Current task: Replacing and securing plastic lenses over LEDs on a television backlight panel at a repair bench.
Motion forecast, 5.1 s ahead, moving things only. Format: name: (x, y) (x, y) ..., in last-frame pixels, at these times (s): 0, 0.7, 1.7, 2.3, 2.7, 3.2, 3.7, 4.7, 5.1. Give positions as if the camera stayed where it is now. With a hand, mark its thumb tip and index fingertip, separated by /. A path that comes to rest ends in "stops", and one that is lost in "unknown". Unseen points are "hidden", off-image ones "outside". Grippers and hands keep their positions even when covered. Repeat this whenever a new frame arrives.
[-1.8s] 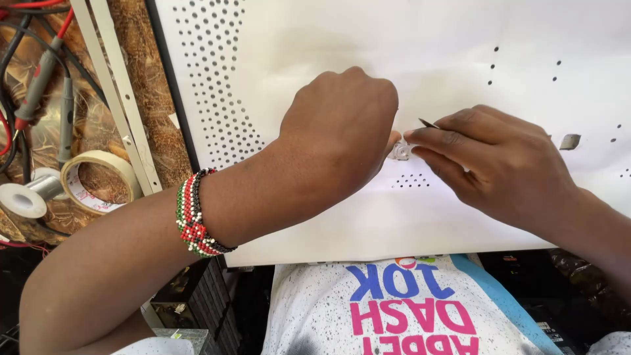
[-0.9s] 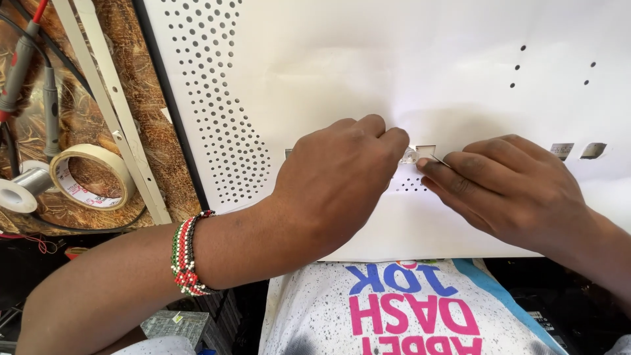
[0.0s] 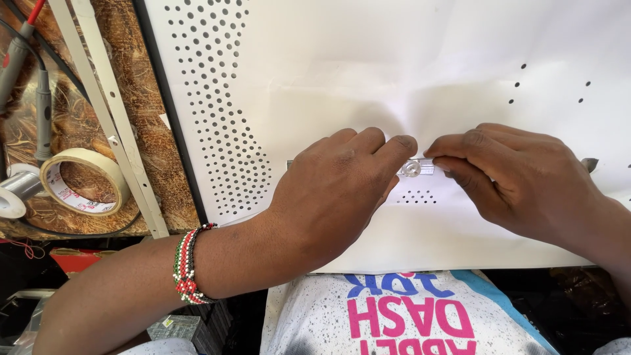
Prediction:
small metal scalpel blade: (424, 158) (417, 157) (450, 150) (433, 160) (428, 162) (434, 160) (429, 159) (454, 166) (407, 167)
left hand: (389, 173)/(399, 158) (389, 172)/(403, 151) (429, 161)/(409, 161) (418, 165)/(403, 162) (419, 165)/(397, 161) (413, 164)/(392, 165) (411, 162)/(390, 162) (252, 219)/(270, 224) (35, 182)/(21, 155)
right hand: (444, 163)/(434, 155) (463, 159)/(428, 153) (473, 151)/(461, 142) (450, 155)/(438, 150) (452, 158)/(432, 147) (460, 153)/(440, 155) (459, 151)/(432, 152) (486, 164)/(441, 162) (404, 191)/(392, 178)

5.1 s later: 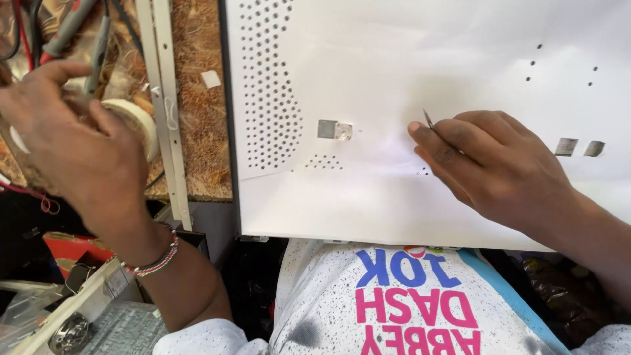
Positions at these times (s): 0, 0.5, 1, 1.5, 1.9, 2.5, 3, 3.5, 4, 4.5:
small metal scalpel blade: (430, 121) (413, 124) (413, 121) (394, 127) (398, 123) (404, 121) (404, 118) (401, 128) (396, 125) (405, 130)
left hand: (82, 106)/(78, 75) (394, 207)/(384, 151) (357, 142)/(383, 117) (382, 147)/(378, 128) (387, 152)/(383, 125) (392, 156)/(389, 128) (393, 160)/(389, 119) (384, 152)/(380, 120) (391, 162)/(381, 131) (384, 147)/(382, 132)
right hand: (423, 150)/(416, 128) (413, 146)/(400, 129) (440, 111)/(421, 114) (414, 120)/(408, 125) (423, 113)/(412, 121) (420, 116)/(417, 120) (422, 112)/(416, 113) (422, 117)/(412, 125) (414, 120)/(408, 125) (418, 120)/(415, 122)

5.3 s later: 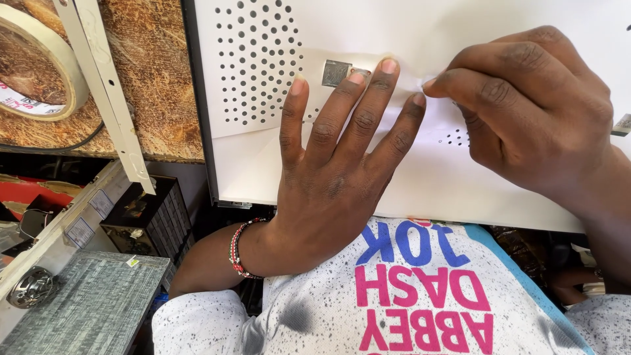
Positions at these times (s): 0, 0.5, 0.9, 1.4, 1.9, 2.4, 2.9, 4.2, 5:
small metal scalpel blade: (425, 87) (424, 83) (433, 77) hidden hidden hidden hidden (427, 78) (421, 83)
right hand: (443, 85)/(436, 80) (459, 74)/(431, 79) (451, 66)/(441, 75) (448, 68)/(429, 63) (444, 58)/(424, 63) (461, 60)/(417, 56) (463, 67)/(426, 60) (441, 83)/(415, 83) (426, 65)/(424, 85)

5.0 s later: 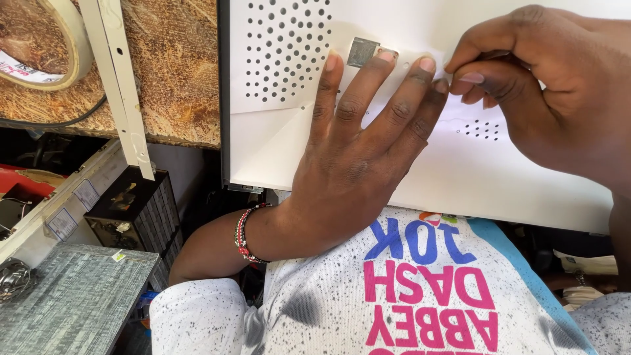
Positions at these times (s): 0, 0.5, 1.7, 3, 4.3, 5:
small metal scalpel blade: (449, 75) hidden hidden (482, 76) (472, 53) (459, 69)
right hand: (458, 56)/(449, 78) (458, 63)/(443, 67) (461, 77)/(454, 71) (496, 70)/(483, 69) (490, 65)/(490, 52) (481, 71)/(479, 61)

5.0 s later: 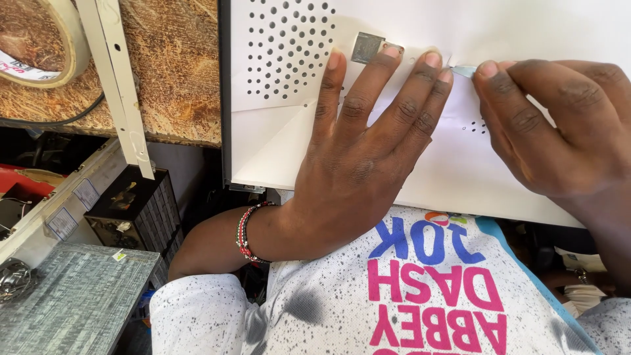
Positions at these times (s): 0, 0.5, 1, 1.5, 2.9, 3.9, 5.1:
small metal scalpel blade: (465, 71) (466, 75) (463, 68) (460, 77) (505, 37) (525, 5) (472, 61)
left hand: (421, 110)/(447, 73) (419, 105)/(449, 74) (420, 108)/(449, 74) (423, 108)/(450, 76) (431, 105)/(447, 75) (454, 88)/(470, 44) (473, 50)/(486, 55)
right hand: (487, 74)/(485, 63) (482, 80)/(480, 74) (480, 78)/(479, 65) (480, 78)/(474, 81) (454, 62)/(469, 49) (523, 14)/(498, 56) (499, 62)/(480, 61)

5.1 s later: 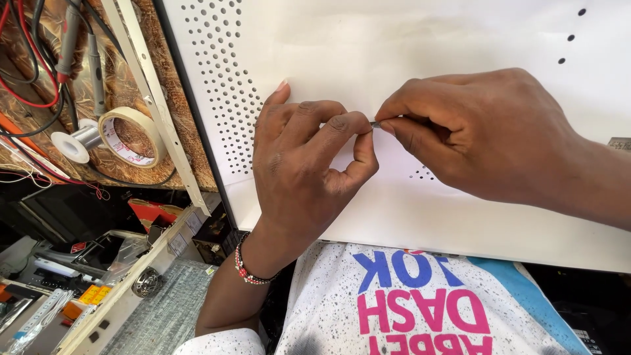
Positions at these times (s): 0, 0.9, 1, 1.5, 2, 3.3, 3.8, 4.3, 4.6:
small metal scalpel blade: (377, 124) (376, 123) (373, 123) (367, 126) (376, 111) (389, 126) (389, 126) (392, 127) (595, 135)
tiny white scrap of reflector sheet: hidden (369, 126) (368, 126) (361, 133) (354, 139) (134, 150) stops
left hand: (359, 122)/(361, 127) (347, 126)/(354, 127) (347, 126)/(352, 127) (347, 126)/(352, 127) (329, 154)/(325, 147) (386, 101)/outside (382, 106)/outside (366, 205)/(358, 144) (367, 190)/(369, 139)
right hand: (393, 123)/(389, 122) (393, 123)/(392, 116) (389, 121)/(387, 115) (382, 120)/(374, 117) (392, 108)/(404, 95) (403, 143)/(377, 131) (410, 143)/(376, 129) (403, 152)/(380, 138) (590, 180)/(553, 145)

